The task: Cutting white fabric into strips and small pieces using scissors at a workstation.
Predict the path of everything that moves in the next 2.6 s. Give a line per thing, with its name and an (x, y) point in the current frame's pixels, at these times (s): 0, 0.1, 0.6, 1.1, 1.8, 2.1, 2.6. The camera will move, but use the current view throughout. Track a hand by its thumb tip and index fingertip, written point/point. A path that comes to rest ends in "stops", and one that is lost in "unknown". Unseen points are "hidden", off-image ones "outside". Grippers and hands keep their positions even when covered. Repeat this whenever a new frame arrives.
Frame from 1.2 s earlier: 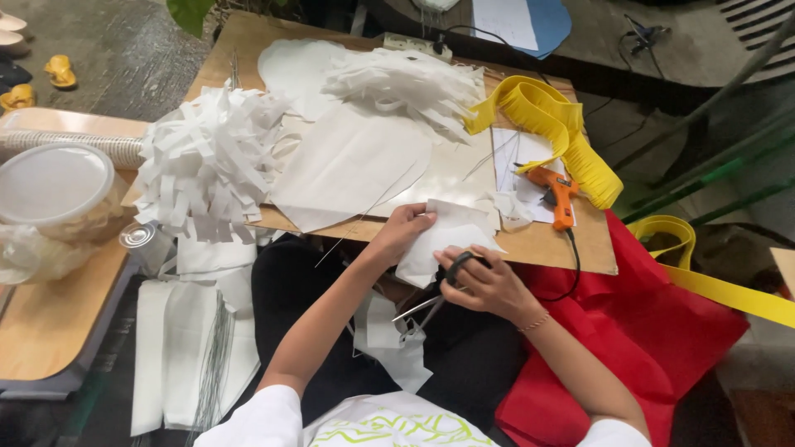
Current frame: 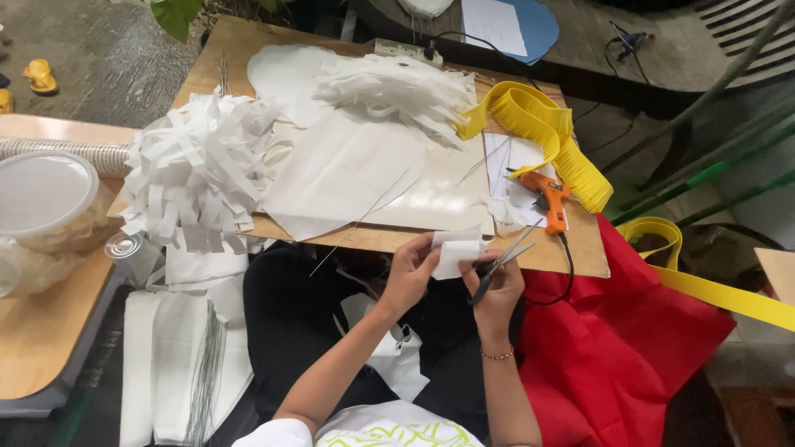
small white fabric piece: (456, 255) (458, 255) (461, 259) (457, 267) (461, 271) (469, 269) (470, 278)
black-handled scissors: (494, 266) (498, 266) (483, 300) (468, 327) (475, 330) (503, 309) (511, 291)
left hand: (441, 248)/(452, 236) (445, 250)/(454, 238) (444, 244)/(451, 233) (450, 242)/(458, 235) (452, 241)/(464, 238) (456, 252)/(468, 245) (463, 264)/(480, 255)
right hand: (462, 259)/(484, 259) (463, 260)/(486, 260) (444, 292)/(475, 284) (441, 313)/(461, 306) (447, 315)/(464, 316) (466, 285)/(487, 291) (478, 262)/(502, 267)

